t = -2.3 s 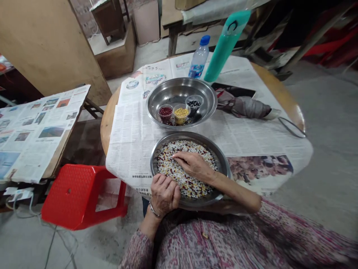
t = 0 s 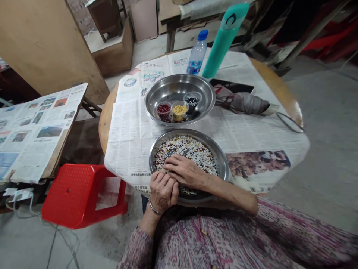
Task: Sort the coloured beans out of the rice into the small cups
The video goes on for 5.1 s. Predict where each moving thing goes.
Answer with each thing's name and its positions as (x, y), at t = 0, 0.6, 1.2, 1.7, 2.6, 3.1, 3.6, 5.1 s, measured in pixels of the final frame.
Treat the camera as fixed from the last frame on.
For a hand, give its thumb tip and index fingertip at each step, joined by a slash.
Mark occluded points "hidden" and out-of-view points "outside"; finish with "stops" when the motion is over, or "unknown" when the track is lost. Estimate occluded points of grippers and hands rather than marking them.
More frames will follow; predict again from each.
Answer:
right hand: (167, 173)/(163, 171) (171, 160)/(166, 162) (183, 173)/(179, 174) (180, 151)/(177, 148) (183, 171)/(176, 168) (186, 190)/(170, 181) (184, 189)/(170, 183) (167, 172)/(161, 164)

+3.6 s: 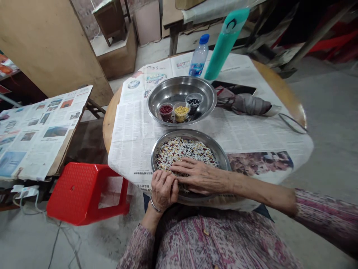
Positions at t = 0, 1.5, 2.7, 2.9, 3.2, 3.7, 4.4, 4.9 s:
right hand: (186, 187)/(172, 181) (169, 171)/(163, 163) (176, 150)/(174, 148) (182, 149)/(182, 149) (185, 160)/(185, 162) (194, 181)/(190, 178) (188, 162)/(175, 160) (181, 173)/(179, 174)

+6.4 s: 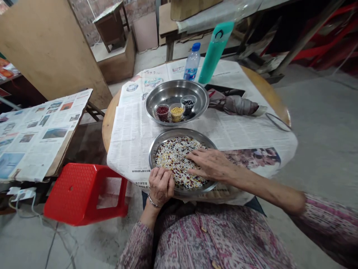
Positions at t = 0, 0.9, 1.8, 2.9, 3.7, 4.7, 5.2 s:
left hand: (171, 175)/(174, 177) (172, 175)/(174, 176) (171, 175)/(173, 175) (189, 185)/(185, 183) (170, 162)/(173, 159) (180, 166)/(181, 159) (187, 169)/(191, 166)
right hand: (188, 168)/(187, 159) (184, 159)/(178, 160) (178, 163)/(171, 163) (199, 170)/(194, 166) (180, 156)/(172, 153) (203, 162)/(201, 163) (204, 161)/(202, 164)

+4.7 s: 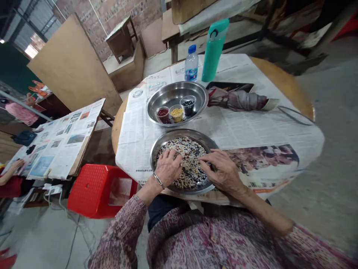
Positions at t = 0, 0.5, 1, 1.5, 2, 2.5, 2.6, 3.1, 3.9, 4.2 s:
left hand: (180, 165)/(182, 159) (186, 168)/(192, 166) (180, 154)/(180, 150) (188, 177)/(186, 164) (186, 155)/(184, 152) (191, 168)/(194, 169) (192, 165)/(195, 167) (195, 167)/(195, 162) stops

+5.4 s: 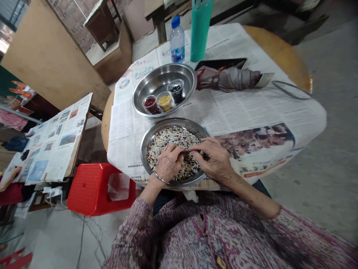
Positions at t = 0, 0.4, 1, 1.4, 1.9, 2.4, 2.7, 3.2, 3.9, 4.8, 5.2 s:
left hand: (182, 155)/(186, 153) (181, 154)/(185, 154) (185, 168)/(180, 159) (183, 146)/(185, 143) (181, 152)/(184, 152) (186, 151)/(188, 149) (171, 146)/(175, 143) (167, 144)/(169, 145) (179, 160)/(183, 155) (172, 158)/(175, 153) (166, 160)/(167, 155)
right hand: (195, 151)/(189, 152) (195, 150)/(189, 152) (194, 151)/(189, 152) (194, 150)/(190, 151) (195, 150)/(189, 151) (195, 150)/(189, 151) (194, 150)/(190, 151) (195, 151)/(189, 152) (193, 151)/(189, 152) (185, 155)/(177, 148) (182, 160)/(172, 159)

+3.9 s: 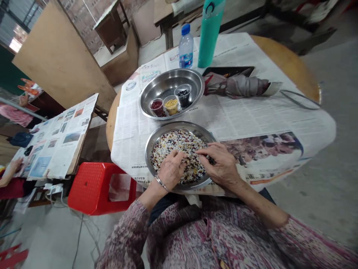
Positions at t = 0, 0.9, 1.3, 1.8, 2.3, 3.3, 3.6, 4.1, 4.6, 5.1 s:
left hand: (184, 163)/(189, 158) (177, 160)/(180, 156) (171, 162)/(173, 157) (172, 163)/(172, 158) (172, 163)/(172, 160) (173, 163)/(172, 159) (173, 163)/(172, 160) (172, 164)/(173, 162) (174, 165)/(174, 161) (171, 162)/(172, 164)
right hand: (200, 155)/(195, 156) (190, 158)/(183, 151) (188, 163)/(177, 161) (190, 158)/(183, 152) (188, 162)/(187, 162) (190, 159)/(185, 157) stops

